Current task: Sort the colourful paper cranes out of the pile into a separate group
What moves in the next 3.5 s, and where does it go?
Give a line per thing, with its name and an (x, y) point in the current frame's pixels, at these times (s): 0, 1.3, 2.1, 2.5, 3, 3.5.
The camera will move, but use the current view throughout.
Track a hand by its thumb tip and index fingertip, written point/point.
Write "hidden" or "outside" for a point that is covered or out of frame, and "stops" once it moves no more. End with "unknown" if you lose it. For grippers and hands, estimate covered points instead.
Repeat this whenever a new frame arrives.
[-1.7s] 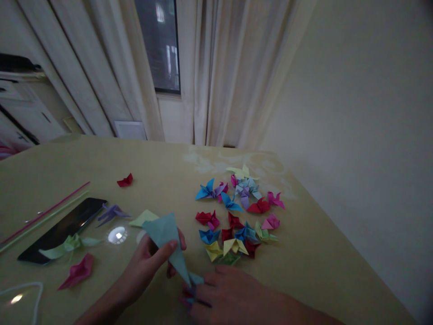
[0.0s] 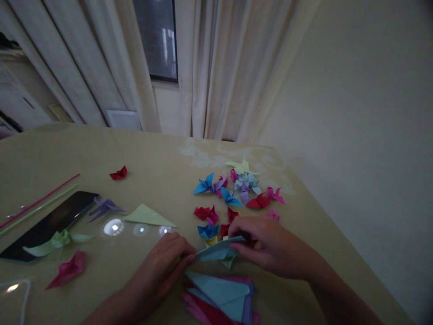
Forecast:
light blue folded paper triangle: (218, 250) (193, 272) (209, 275) (221, 277) stops
light green folded paper triangle: (147, 216) (167, 220) (192, 256) (204, 260) hidden hidden
purple paper crane: (104, 208) (104, 208) (104, 208) (142, 203) (181, 199) (222, 197)
left hand: (191, 256)/(192, 265) (156, 223)/(163, 222) (184, 252)/(189, 251) unknown
right hand: (231, 246)/(230, 241) (197, 283)/(208, 270) (200, 261)/(198, 254) (213, 273)/(214, 269) (219, 274)/(224, 275) (226, 270)/(234, 273)

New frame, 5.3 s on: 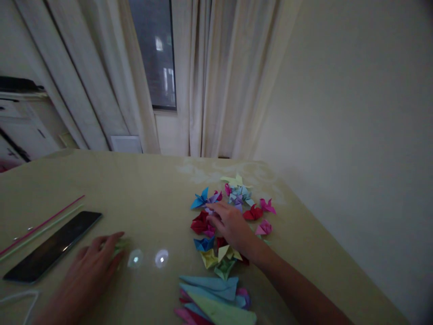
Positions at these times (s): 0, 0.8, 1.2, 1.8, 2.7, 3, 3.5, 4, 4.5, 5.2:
red paper boat: (202, 218) (199, 206) (199, 206) (199, 206) (199, 208) (202, 216) hidden hidden hidden hidden
light green paper crane: (120, 245) (207, 230) (259, 192) (254, 197) (247, 203) stops
pink paper boat: hidden hidden (135, 278) (215, 216) (244, 214) (244, 220) hidden hidden hidden hidden
left hand: (117, 252)/(124, 242) (210, 245)/(212, 215) (137, 274)/(143, 266) (214, 233)/(214, 223) (198, 220)/(204, 211) (198, 217)/(203, 211) (207, 229)/(214, 228) (222, 236)/(229, 225) (238, 242)/(243, 233) (253, 242)/(261, 241)
right hand: (210, 217)/(205, 210) (217, 232)/(214, 233) (264, 192)/(263, 192) (241, 209)/(239, 205) (250, 218)/(248, 223) (247, 223)/(244, 227) unknown

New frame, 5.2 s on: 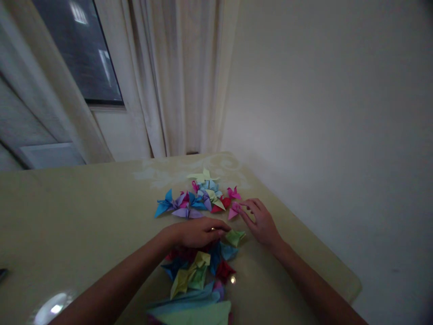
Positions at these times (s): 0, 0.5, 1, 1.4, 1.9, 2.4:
purple paper crane: (187, 211) (187, 211) (187, 211) (187, 211) (185, 214) (185, 230)
light green paper crane: (214, 199) (214, 199) (214, 199) (214, 199) (212, 209) (211, 222)
bunch of colourful origami: hidden hidden (205, 198) (205, 198) (201, 206) (202, 216)
blue paper crane: (165, 204) (165, 204) (165, 204) (165, 204) (160, 211) (162, 223)
left hand: (222, 232)/(230, 228) (202, 213)/(207, 208) unknown
right hand: (239, 210)/(236, 205) (241, 210)/(233, 205) (216, 171)/(214, 182) (206, 172)/(203, 183) (210, 178)/(208, 184) (206, 187)/(204, 195)

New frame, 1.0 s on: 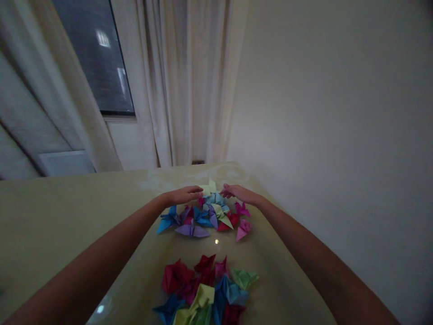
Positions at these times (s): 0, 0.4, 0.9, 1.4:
purple paper crane: (192, 230) (192, 230) (187, 236) (185, 264)
light green paper crane: (221, 214) (221, 214) (218, 227) (217, 244)
bunch of colourful origami: (211, 213) (211, 213) (207, 222) (208, 235)
blue paper crane: (168, 219) (168, 219) (163, 228) (164, 244)
pink paper crane: (244, 229) (244, 229) (243, 226) (246, 238)
right hand: (223, 184)/(220, 195) (212, 185)/(209, 196) (216, 191)/(214, 197) (212, 203)/(210, 210)

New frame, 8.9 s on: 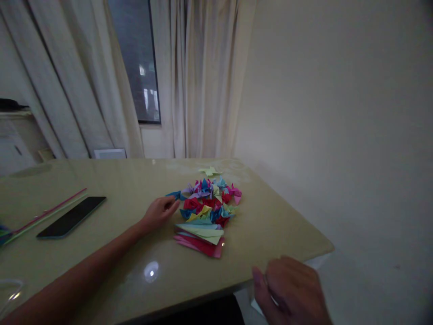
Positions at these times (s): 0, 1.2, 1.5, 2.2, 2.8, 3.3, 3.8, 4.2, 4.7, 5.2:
light green folded paper triangle: (205, 234) (203, 219) (202, 215) hidden hidden hidden hidden hidden (216, 150) (212, 160)
stack of folded paper triangles: (202, 239) (202, 213) (202, 208) (211, 144) (208, 147) (208, 145) (207, 146) (211, 145) (211, 146) (203, 142)

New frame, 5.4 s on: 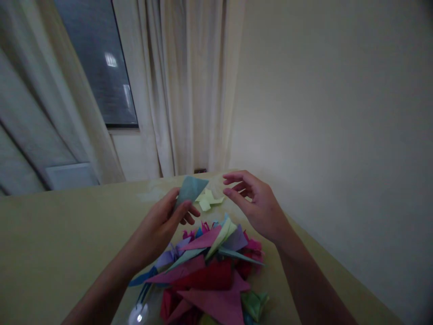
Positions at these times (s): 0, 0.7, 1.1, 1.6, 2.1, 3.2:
bunch of colourful origami: (210, 271) (217, 259) (209, 228) (210, 269) (214, 245) (209, 238)
left hand: (193, 201)/(196, 207) (204, 294)/(206, 225) (208, 237)/(205, 208) (180, 305)/(191, 230) (216, 263)/(219, 221) (204, 251)/(202, 215)
right hand: (225, 189)/(223, 179) (235, 279)/(219, 219) (218, 235)/(215, 209) (252, 276)/(230, 218) (218, 245)/(213, 230) (215, 246)/(209, 214)

